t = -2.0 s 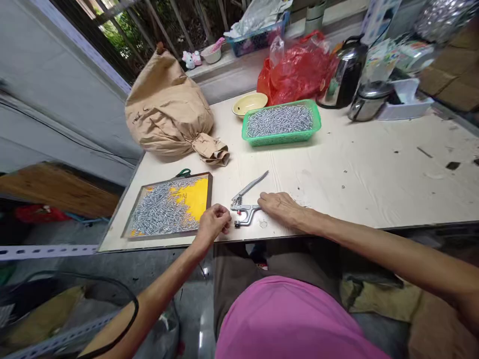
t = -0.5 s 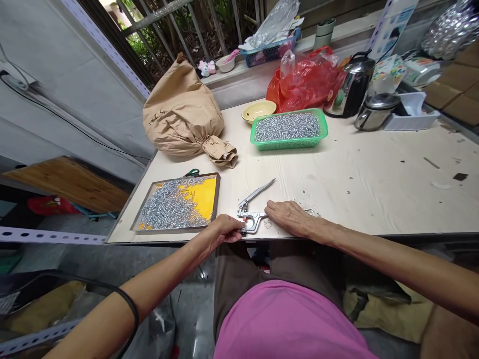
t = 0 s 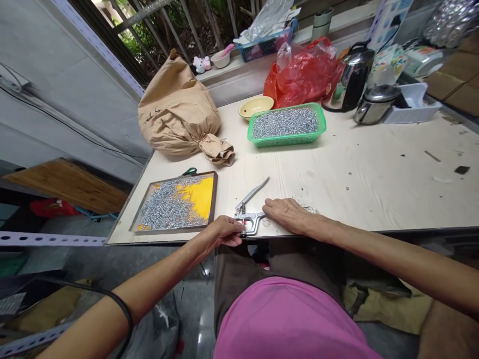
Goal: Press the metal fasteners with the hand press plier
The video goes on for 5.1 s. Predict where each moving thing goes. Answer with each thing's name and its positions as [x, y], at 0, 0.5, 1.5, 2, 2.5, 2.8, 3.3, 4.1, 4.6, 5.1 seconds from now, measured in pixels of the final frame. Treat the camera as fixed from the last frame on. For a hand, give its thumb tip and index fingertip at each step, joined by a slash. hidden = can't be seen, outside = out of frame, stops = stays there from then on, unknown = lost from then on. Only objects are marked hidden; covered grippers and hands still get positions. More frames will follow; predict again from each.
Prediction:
silver hand press plier: [251, 214] [252, 214] [254, 214] [255, 212] [259, 204] [258, 202] [246, 203] [244, 200] [246, 198] [246, 209]
small metal fastener: [243, 226] [244, 228] [244, 227] hidden hidden hidden hidden hidden hidden [255, 114]
left hand: [252, 229]/[243, 232] [251, 228]/[243, 231] [251, 227]/[243, 231] [255, 224]/[252, 211] [261, 211]/[256, 201] [260, 204]/[256, 206] [267, 215]/[271, 207] [280, 228]/[273, 208] [279, 229]/[276, 215] [184, 202]/[188, 206]
right hand: [271, 214]/[270, 215] [268, 220]/[257, 189] [271, 222]/[268, 198] [269, 218]/[270, 203] [264, 209]/[264, 200] [259, 205]/[264, 202] [264, 187]/[265, 187] [240, 221]/[232, 221] [227, 215]/[223, 219] [258, 118]/[255, 115]

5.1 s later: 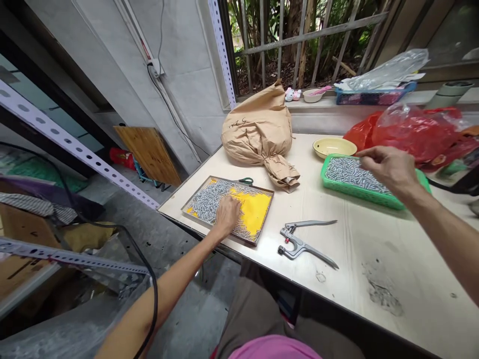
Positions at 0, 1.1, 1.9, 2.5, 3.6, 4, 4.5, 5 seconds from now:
small metal fastener: hidden [286, 232] [290, 244] [293, 245] [292, 255] stops
left hand: [241, 205]/[241, 209] [289, 234]/[285, 236] [291, 243]/[286, 249] [298, 248]/[289, 249] [298, 257]/[286, 261] [300, 261]/[286, 262] stops
right hand: [361, 160]/[355, 156] [323, 249]/[320, 254] [328, 250]/[322, 252] [329, 250]/[322, 251] [318, 257]/[317, 229] [318, 260]/[316, 231] [318, 250]/[320, 234] [319, 263]/[322, 240]

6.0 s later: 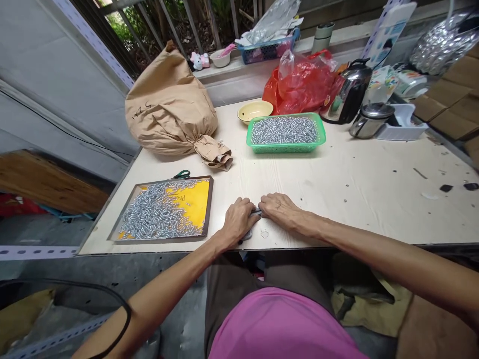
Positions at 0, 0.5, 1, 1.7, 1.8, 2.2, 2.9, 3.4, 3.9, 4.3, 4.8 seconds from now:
silver hand press plier: [256, 212] [242, 212] [243, 205] [241, 217] [241, 217] [240, 215] [241, 213] [240, 216] [241, 217] [244, 216] [251, 212]
small metal fastener: hidden hidden hidden hidden hidden [212, 212] [231, 224] [231, 228] [231, 229] hidden hidden
left hand: [258, 216]/[255, 214] [273, 229]/[271, 213] [277, 234]/[273, 215] [186, 207]/[192, 208] [187, 208]/[191, 212] [210, 215]/[211, 214] [234, 223]/[228, 230] [237, 229]/[228, 234] [238, 228]/[227, 235] [242, 226]/[242, 210] [252, 217]/[248, 213]
right hand: [263, 212]/[264, 213] [263, 198]/[261, 193] unknown

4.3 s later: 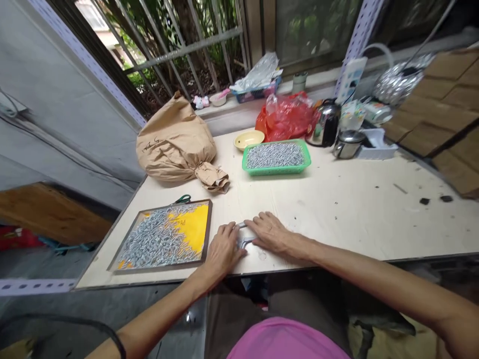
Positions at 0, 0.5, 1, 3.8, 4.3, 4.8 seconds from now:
left hand: [242, 248]/[242, 231] [251, 237]/[248, 234] [251, 243]/[254, 236] unknown
right hand: [255, 241]/[248, 225] [256, 234]/[257, 230] [253, 227]/[254, 224] [254, 163]/[253, 163] [256, 230]/[255, 225] [263, 241]/[259, 237]

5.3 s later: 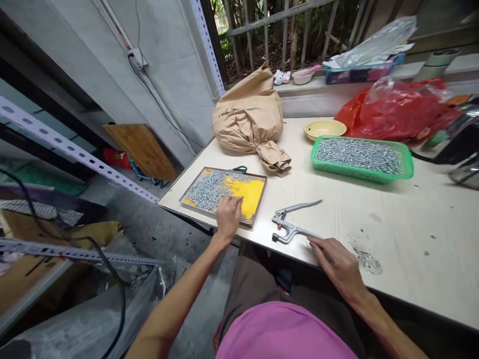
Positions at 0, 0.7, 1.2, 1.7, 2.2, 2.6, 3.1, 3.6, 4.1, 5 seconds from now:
silver hand press plier: [290, 224] [288, 225] [289, 224] [293, 222] [292, 221] [293, 221] [292, 227] [293, 227] [306, 225] [289, 222]
small metal fastener: hidden hidden hidden [281, 223] [278, 228] [279, 231] [279, 235] [280, 234] hidden hidden
left hand: [243, 203]/[246, 201] [236, 197]/[237, 202] [235, 195]/[236, 195] [282, 221]/[280, 225] [282, 226]/[278, 230] [282, 230]/[276, 235] [282, 236]/[277, 240] [285, 235]/[280, 234] [303, 234]/[306, 215] [327, 252]/[329, 238]
right hand: [317, 249]/[310, 241] [317, 250]/[309, 241] [319, 248]/[311, 240] [307, 231]/[305, 228] [308, 229]/[307, 230] [304, 239]/[301, 209] [306, 245]/[297, 209] [304, 237]/[297, 212] [311, 239]/[312, 220] [309, 205]/[312, 206]

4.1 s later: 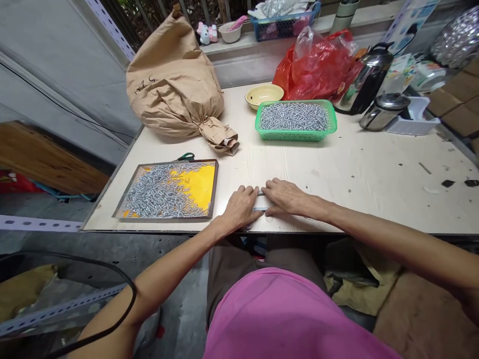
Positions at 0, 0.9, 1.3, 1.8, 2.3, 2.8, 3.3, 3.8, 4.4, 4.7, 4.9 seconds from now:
silver hand press plier: [260, 203] [243, 207] [244, 195] [238, 200] stops
small metal fastener: hidden hidden hidden hidden hidden hidden [188, 187] [194, 193] [196, 202] [199, 204] [213, 207]
left hand: [260, 211]/[259, 192] [282, 221]/[281, 208] [282, 225]/[278, 211] [190, 208]/[193, 205] [186, 193]/[187, 197] [183, 188]/[185, 192] [188, 190]/[188, 189] [195, 196]/[196, 195] [197, 204]/[201, 207] [201, 204]/[203, 207] [214, 211]/[216, 212]
right hand: [267, 213]/[266, 195] [261, 182]/[264, 182] [236, 212]/[237, 213] [226, 212]/[228, 214] [230, 224]/[226, 223] [226, 231]/[217, 218] [224, 224]/[215, 214] [223, 224]/[214, 217] [224, 222]/[217, 222] [227, 186]/[220, 188] [269, 110]/[263, 111]

